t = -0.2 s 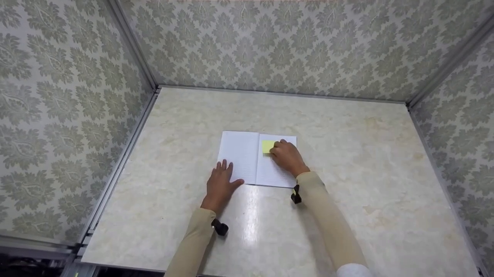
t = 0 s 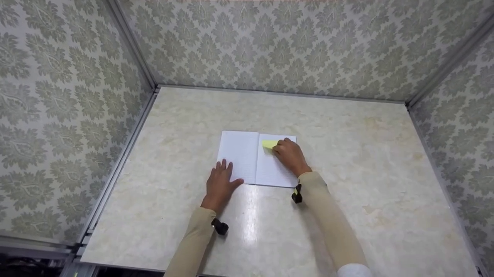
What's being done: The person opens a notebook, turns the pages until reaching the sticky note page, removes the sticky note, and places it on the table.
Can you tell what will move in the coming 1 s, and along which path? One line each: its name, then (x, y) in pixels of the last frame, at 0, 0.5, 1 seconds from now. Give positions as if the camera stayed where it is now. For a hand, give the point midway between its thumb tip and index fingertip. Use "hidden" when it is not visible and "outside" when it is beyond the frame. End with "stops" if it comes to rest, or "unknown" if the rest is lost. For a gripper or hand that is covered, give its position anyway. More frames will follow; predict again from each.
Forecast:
yellow sticky note: (270, 145) (279, 139) (309, 145)
right hand: (268, 149) (279, 141) (310, 145)

